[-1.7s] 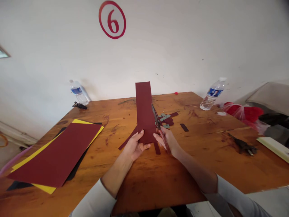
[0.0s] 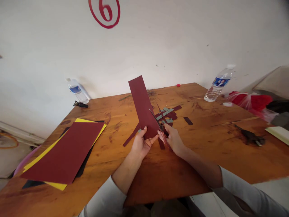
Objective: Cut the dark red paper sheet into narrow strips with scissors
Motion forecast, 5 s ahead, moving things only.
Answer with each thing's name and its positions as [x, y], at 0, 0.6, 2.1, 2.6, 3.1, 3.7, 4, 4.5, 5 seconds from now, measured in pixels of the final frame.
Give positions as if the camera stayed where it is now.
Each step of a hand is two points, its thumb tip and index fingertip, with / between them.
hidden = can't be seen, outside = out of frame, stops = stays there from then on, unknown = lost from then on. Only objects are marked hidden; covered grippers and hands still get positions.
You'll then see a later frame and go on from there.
long dark red paper sheet: [143, 107] [145, 106] [145, 108] [145, 108] [142, 105] [135, 87] [133, 80] [144, 80] [140, 79]
red-handled scissors: [161, 127] [161, 126] [163, 125] [166, 126] [166, 123] [164, 122] [165, 121] [164, 125] [165, 124]
left hand: [148, 128]/[149, 127] [148, 126]/[149, 125] [147, 126]/[150, 125] [145, 126]/[150, 123] [144, 123]/[147, 121] [141, 107]/[141, 104] [140, 100]/[140, 100] [149, 104]/[150, 103] [152, 106]/[151, 105]
right hand: [157, 133]/[163, 135] [158, 132]/[163, 134] [157, 131]/[162, 133] [157, 131]/[161, 131] [158, 126]/[164, 133] [160, 129]/[168, 133] [162, 128]/[162, 132] [159, 131]/[160, 135] [160, 130]/[160, 132]

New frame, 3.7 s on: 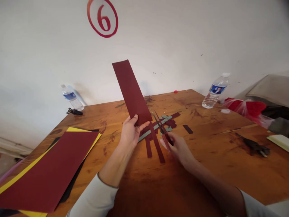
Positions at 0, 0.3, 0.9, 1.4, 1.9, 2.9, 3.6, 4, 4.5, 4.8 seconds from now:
long dark red paper sheet: [132, 93] [130, 86] [141, 87] [138, 86] [140, 91] stops
left hand: [139, 115]/[139, 112] [137, 108]/[138, 107] [147, 111]/[148, 111] [151, 114]/[149, 112] [151, 115]/[147, 115] stops
right hand: [160, 138]/[168, 143] [162, 138]/[162, 142] [158, 141]/[159, 145] [160, 140]/[160, 142] unknown

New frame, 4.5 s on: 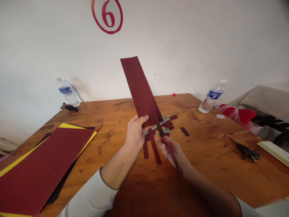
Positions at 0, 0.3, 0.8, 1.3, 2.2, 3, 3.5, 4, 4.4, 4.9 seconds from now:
right hand: [157, 143]/[157, 144] [157, 142]/[156, 144] [158, 143]/[157, 144] [157, 143]/[157, 144] [157, 143]/[157, 146] [160, 143]/[157, 146] [160, 143]/[157, 146] [158, 143]/[158, 147] [162, 140]/[158, 145] [162, 140]/[159, 145]

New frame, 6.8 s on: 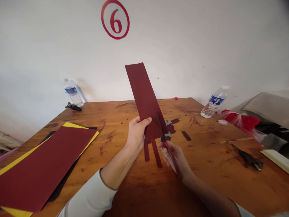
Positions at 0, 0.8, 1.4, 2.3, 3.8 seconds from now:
long dark red paper sheet: [145, 101] [146, 103] [149, 105] [146, 112] [149, 114]
left hand: [155, 117]/[152, 118] [155, 119]/[152, 119] [159, 121]/[155, 121] [157, 120]/[154, 120] [159, 122]/[157, 121]
right hand: [159, 146]/[159, 149] [159, 147]/[159, 149] [160, 146]/[159, 149] [158, 147]/[161, 151] [158, 146]/[163, 154]

